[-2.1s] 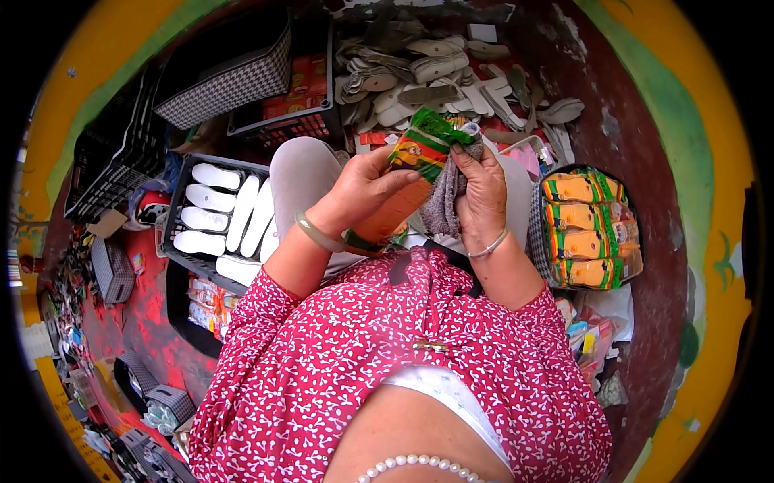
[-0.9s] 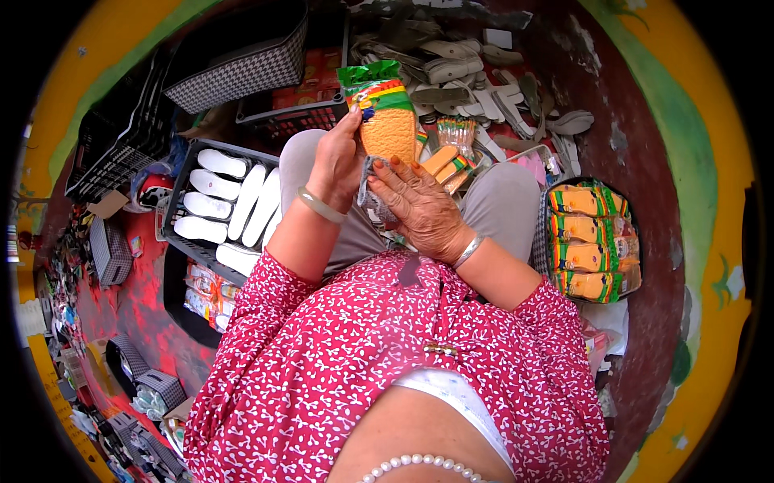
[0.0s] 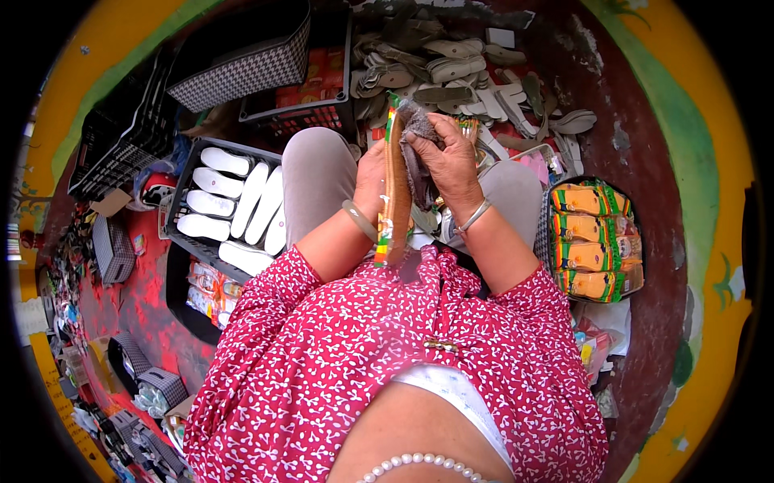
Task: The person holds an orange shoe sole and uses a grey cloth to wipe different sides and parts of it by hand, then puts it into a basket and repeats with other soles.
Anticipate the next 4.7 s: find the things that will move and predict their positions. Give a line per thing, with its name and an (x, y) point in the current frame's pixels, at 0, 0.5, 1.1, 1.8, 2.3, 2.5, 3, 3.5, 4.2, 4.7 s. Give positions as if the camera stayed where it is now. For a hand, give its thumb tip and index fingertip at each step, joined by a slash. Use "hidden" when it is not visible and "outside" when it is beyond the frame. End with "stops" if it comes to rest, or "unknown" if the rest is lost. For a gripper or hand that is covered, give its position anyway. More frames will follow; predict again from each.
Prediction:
orange insole in green-topped plastic wrapper: (395, 181) (391, 167) (407, 179) (409, 182) (430, 172) (435, 176) (406, 160) (413, 168) (401, 161) (407, 161)
grey cloth: (417, 145) (383, 153) (404, 142) (421, 140) (448, 141) (454, 144) (497, 124) (458, 108) (502, 132) (475, 144)
left hand: (389, 137)/(411, 137) (357, 122)/(397, 119) (384, 135)/(417, 129) (409, 169)/(434, 113) (420, 187)/(463, 167) (414, 189)/(467, 169) (384, 165)/(413, 97) (406, 177)/(436, 113) (381, 163)/(404, 97) (398, 150)/(419, 93)
right hand: (410, 135)/(419, 119) (387, 174)/(380, 143) (417, 157)/(411, 127) (430, 155)/(427, 118) (454, 128)/(454, 113) (459, 118)/(457, 123) (524, 98)/(503, 88) (464, 106)/(452, 90) (526, 103)/(495, 88) (496, 118)/(478, 98)

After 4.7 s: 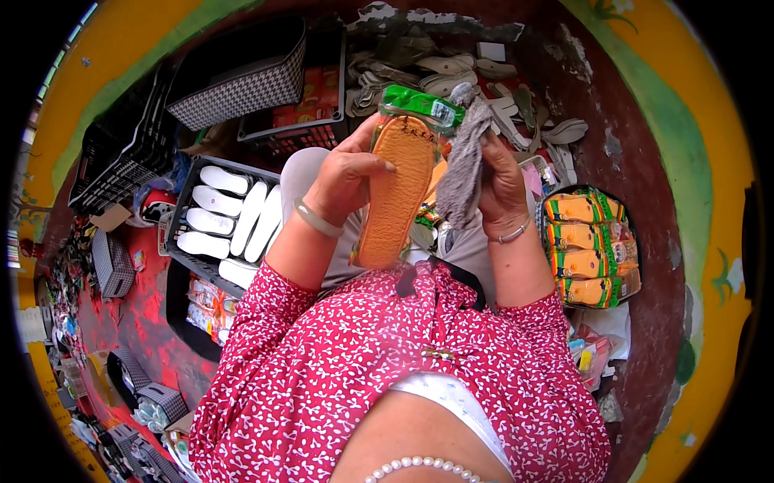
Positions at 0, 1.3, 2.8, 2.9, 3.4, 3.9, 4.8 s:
orange insole in green-topped plastic wrapper: (399, 179) (403, 173) (385, 175) (369, 169) (348, 143) (345, 139) (327, 137)
grey cloth: (464, 159) (449, 138) (409, 174) (380, 180) (373, 174) (366, 175) (438, 164)
left hand: (390, 168)/(409, 112) (380, 134)/(416, 137) (360, 142)/(392, 138) (349, 141)/(376, 143) (322, 124)/(323, 116) (303, 120)/(335, 115) (295, 111)/(344, 93)
right hand: (484, 133)/(466, 114) (452, 123)/(461, 93) (410, 162)/(403, 147) (389, 187)/(383, 167) (375, 200)/(370, 174) (367, 208)/(351, 182) (456, 150)/(442, 126)

